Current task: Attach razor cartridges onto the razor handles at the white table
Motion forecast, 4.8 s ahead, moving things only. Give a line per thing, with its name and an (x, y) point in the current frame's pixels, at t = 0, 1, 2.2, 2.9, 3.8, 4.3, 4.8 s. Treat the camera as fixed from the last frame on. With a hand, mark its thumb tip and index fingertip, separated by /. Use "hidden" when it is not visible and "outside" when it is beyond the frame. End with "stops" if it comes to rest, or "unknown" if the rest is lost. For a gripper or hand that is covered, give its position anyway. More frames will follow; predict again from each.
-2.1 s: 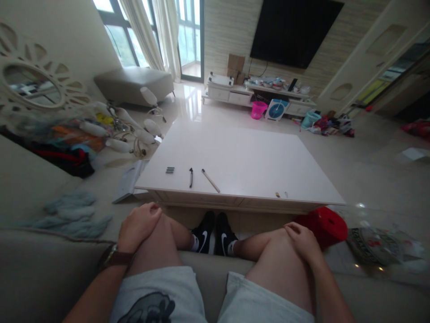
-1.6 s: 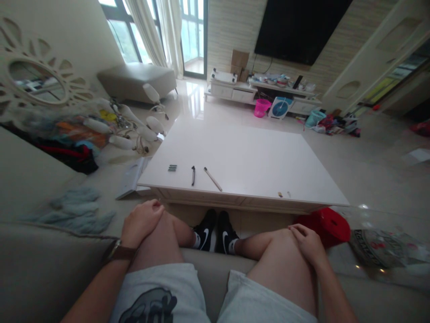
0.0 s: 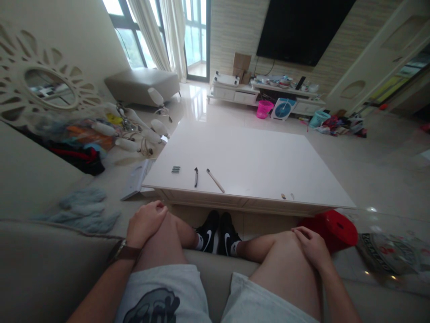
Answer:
grey and black razor handle: (196, 178) (196, 178) (196, 178) (196, 178) (208, 172) (215, 168) (242, 166)
long cream handle with dark tip: (216, 180) (216, 180) (216, 180) (216, 180) (216, 180) (222, 163) (246, 165)
clear tray of razor cartridges: (176, 170) (176, 170) (176, 170) (176, 170) (176, 170) (191, 166) (208, 161)
left hand: (165, 207)/(164, 210) (165, 207)/(164, 210) (164, 207)/(164, 210) (167, 206)/(167, 208) (210, 166)/(211, 166) (181, 173)/(183, 170) (211, 156)/(213, 157)

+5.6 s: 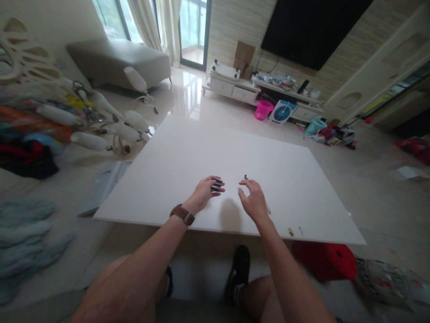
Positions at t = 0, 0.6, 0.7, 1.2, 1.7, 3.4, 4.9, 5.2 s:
clear tray of razor cartridges: (216, 186) (231, 200) (233, 199) (228, 199) (227, 198) hidden (143, 196) (143, 196)
black razor cartridge: hidden hidden hidden hidden (229, 192) (226, 199) (216, 193) (215, 192)
left hand: (217, 182)/(221, 179) (236, 199)/(239, 195) (237, 199)/(239, 194) (232, 199)/(236, 194) (231, 198)/(234, 193) unknown
right hand: (242, 189)/(240, 185) (238, 194)/(235, 194) (238, 194)/(235, 194) (234, 194)/(232, 194) (232, 194)/(232, 193) (231, 199)/(229, 202) (247, 195)/(247, 191) (249, 195)/(249, 190)

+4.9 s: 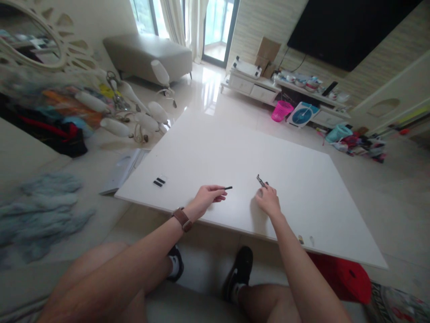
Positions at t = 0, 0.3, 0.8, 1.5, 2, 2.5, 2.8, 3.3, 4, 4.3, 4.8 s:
grey and black razor handle: (262, 183) (262, 184) (260, 186) (227, 193) (223, 194) (227, 193) (233, 194) (231, 193) (231, 196) (233, 198) (234, 203)
black razor cartridge: (228, 188) (227, 186) (224, 185) (239, 188) (241, 189) (245, 187) (246, 191) (243, 189) (241, 192) (243, 193) (237, 193)
left hand: (226, 192)/(226, 190) (225, 189)/(225, 187) (222, 187)/(222, 186) (234, 188)/(236, 186) (227, 189)/(236, 187) (235, 193)/(230, 187) (242, 194)/(236, 198) (232, 193)/(235, 202) (233, 195)/(234, 204) (235, 197)/(237, 207) (237, 199)/(235, 213)
right hand: (258, 195)/(258, 191) (260, 195)/(260, 191) (262, 193)/(257, 191) (238, 195)/(242, 189) (243, 189)/(242, 189) (247, 188)/(247, 188) (247, 191)/(248, 191) (246, 190)/(245, 190) (241, 193)/(240, 192) (243, 194)/(246, 193) (242, 194)/(243, 196)

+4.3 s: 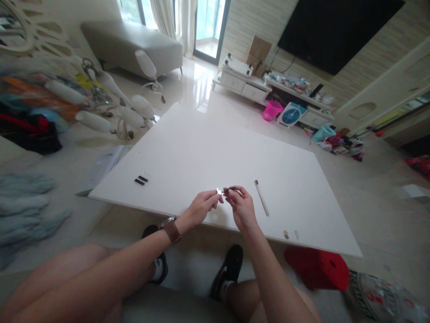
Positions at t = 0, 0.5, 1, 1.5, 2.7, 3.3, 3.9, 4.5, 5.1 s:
grey and black razor handle: (218, 196) (218, 201) (218, 198) (219, 198) (217, 198) (215, 199) (215, 200) (213, 203) (207, 218)
black razor cartridge: (228, 190) (222, 191) (221, 189) (222, 189) (220, 190) (218, 192) (219, 192) (218, 198) (210, 199)
left hand: (220, 195)/(222, 205) (222, 196)/(220, 211) (221, 194)/(219, 207) (221, 194)/(219, 206) (225, 199)/(221, 206) (222, 198)/(223, 204) (224, 202)/(220, 210) (223, 211)/(211, 215) (222, 212)/(209, 212)
right hand: (229, 191)/(232, 190) (227, 191)/(228, 194) (228, 190)/(228, 193) (227, 190)/(228, 195) (225, 192)/(225, 198) (220, 199)/(220, 195) (221, 199)/(223, 196) (216, 205)/(222, 192) (222, 204)/(219, 207)

